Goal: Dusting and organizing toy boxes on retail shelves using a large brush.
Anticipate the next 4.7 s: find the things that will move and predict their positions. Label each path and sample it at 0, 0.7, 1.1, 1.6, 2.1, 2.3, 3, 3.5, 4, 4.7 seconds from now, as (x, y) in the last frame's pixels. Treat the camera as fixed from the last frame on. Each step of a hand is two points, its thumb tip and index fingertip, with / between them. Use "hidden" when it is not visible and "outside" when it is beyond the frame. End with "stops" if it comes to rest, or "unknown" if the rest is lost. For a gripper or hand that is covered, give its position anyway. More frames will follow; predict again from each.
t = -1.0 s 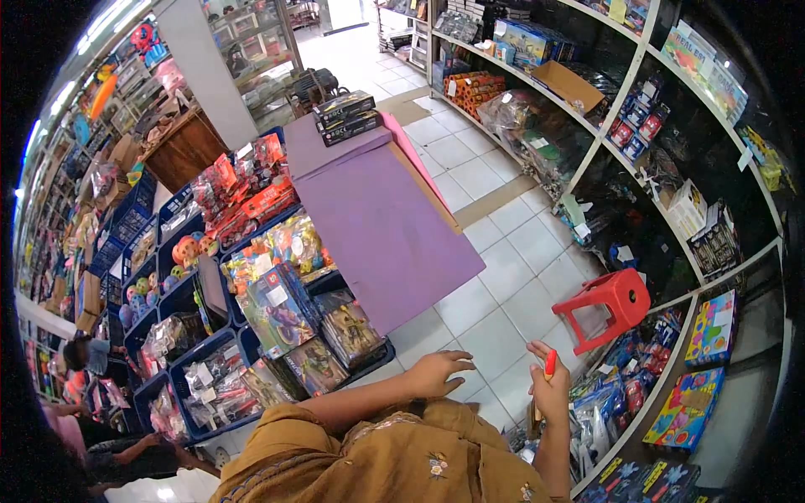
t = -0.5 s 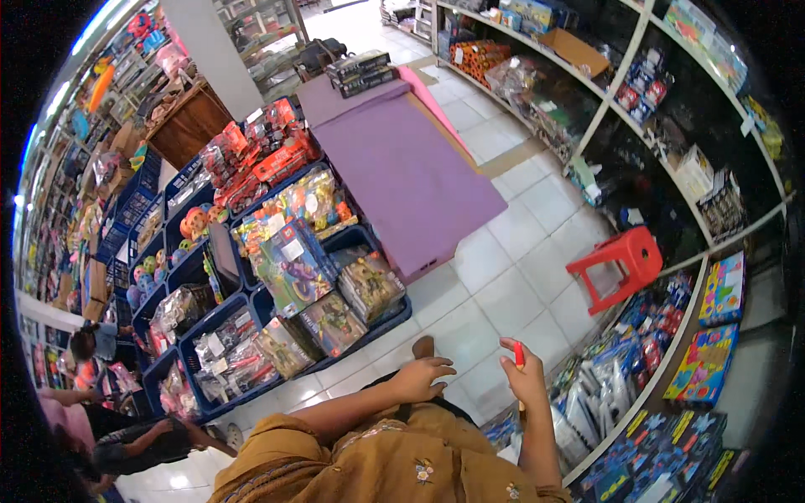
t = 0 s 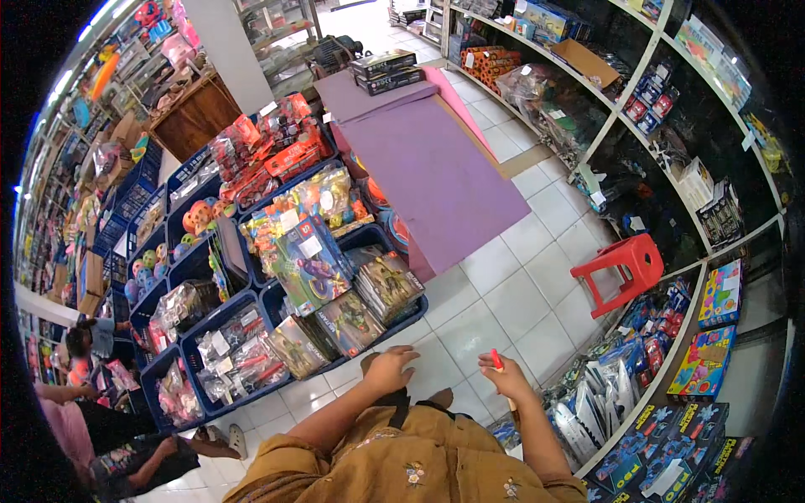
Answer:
red-handled paint brush: (504, 381) (372, 304) (355, 275) (350, 270) (382, 254) (402, 275) (402, 290) (446, 344) (597, 371) (706, 285)
blue and white building-block box: hidden hidden hidden (328, 246) (341, 246) (359, 246) (352, 253) (376, 280) (551, 290) (641, 282)
blue and green building-block box: (311, 265) (310, 265) (311, 267) (303, 277) (305, 282) (309, 281) (302, 261) (293, 245) hidden hidden
left hand: (411, 371)/(416, 356) (269, 300)/(271, 304) (273, 288)/(289, 289) (272, 288)/(287, 288) (276, 294)/(286, 297) (282, 294)/(292, 299) (296, 281)/(283, 273) (330, 287)/(342, 282) (501, 279)/(507, 276) (625, 267)/(623, 261)
right hand: (483, 369)/(481, 357) (357, 292)/(365, 291) (347, 272)/(350, 264) (337, 276)/(337, 266) (366, 258)/(374, 245) (382, 268)/(395, 254) (383, 283)/(392, 269) (421, 330)/(422, 307) (586, 345)/(597, 325) (707, 282)/(706, 286)

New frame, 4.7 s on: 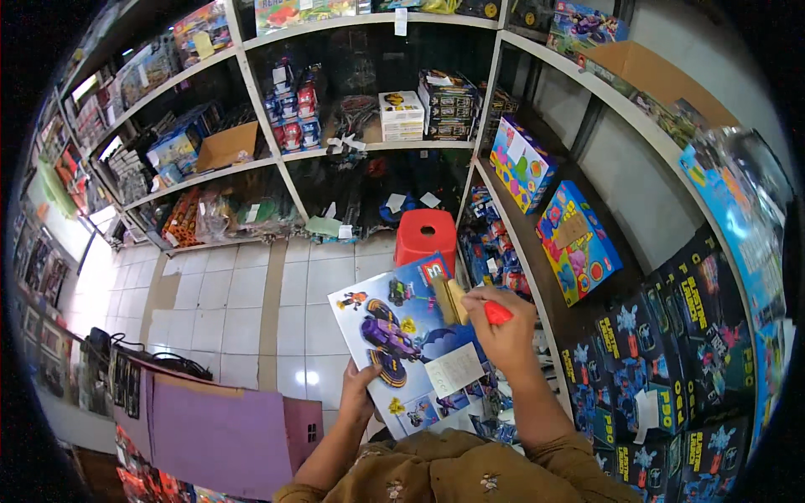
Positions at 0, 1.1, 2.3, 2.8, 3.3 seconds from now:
red-handled paint brush: (468, 304) (459, 167) (435, 129) (450, 105) (470, 156)
blue and white building-block box: (413, 346) (465, 219) (434, 154) (454, 156) (440, 157)
left hand: (379, 368)/(376, 352) (441, 224)/(436, 215) (407, 156)/(412, 155) (431, 149)/(433, 150) (415, 153)/(421, 159)
right hand: (464, 306)/(471, 300) (466, 159)/(466, 168) (438, 130)/(444, 131) (446, 109)/(452, 108) (471, 158)/(471, 156)

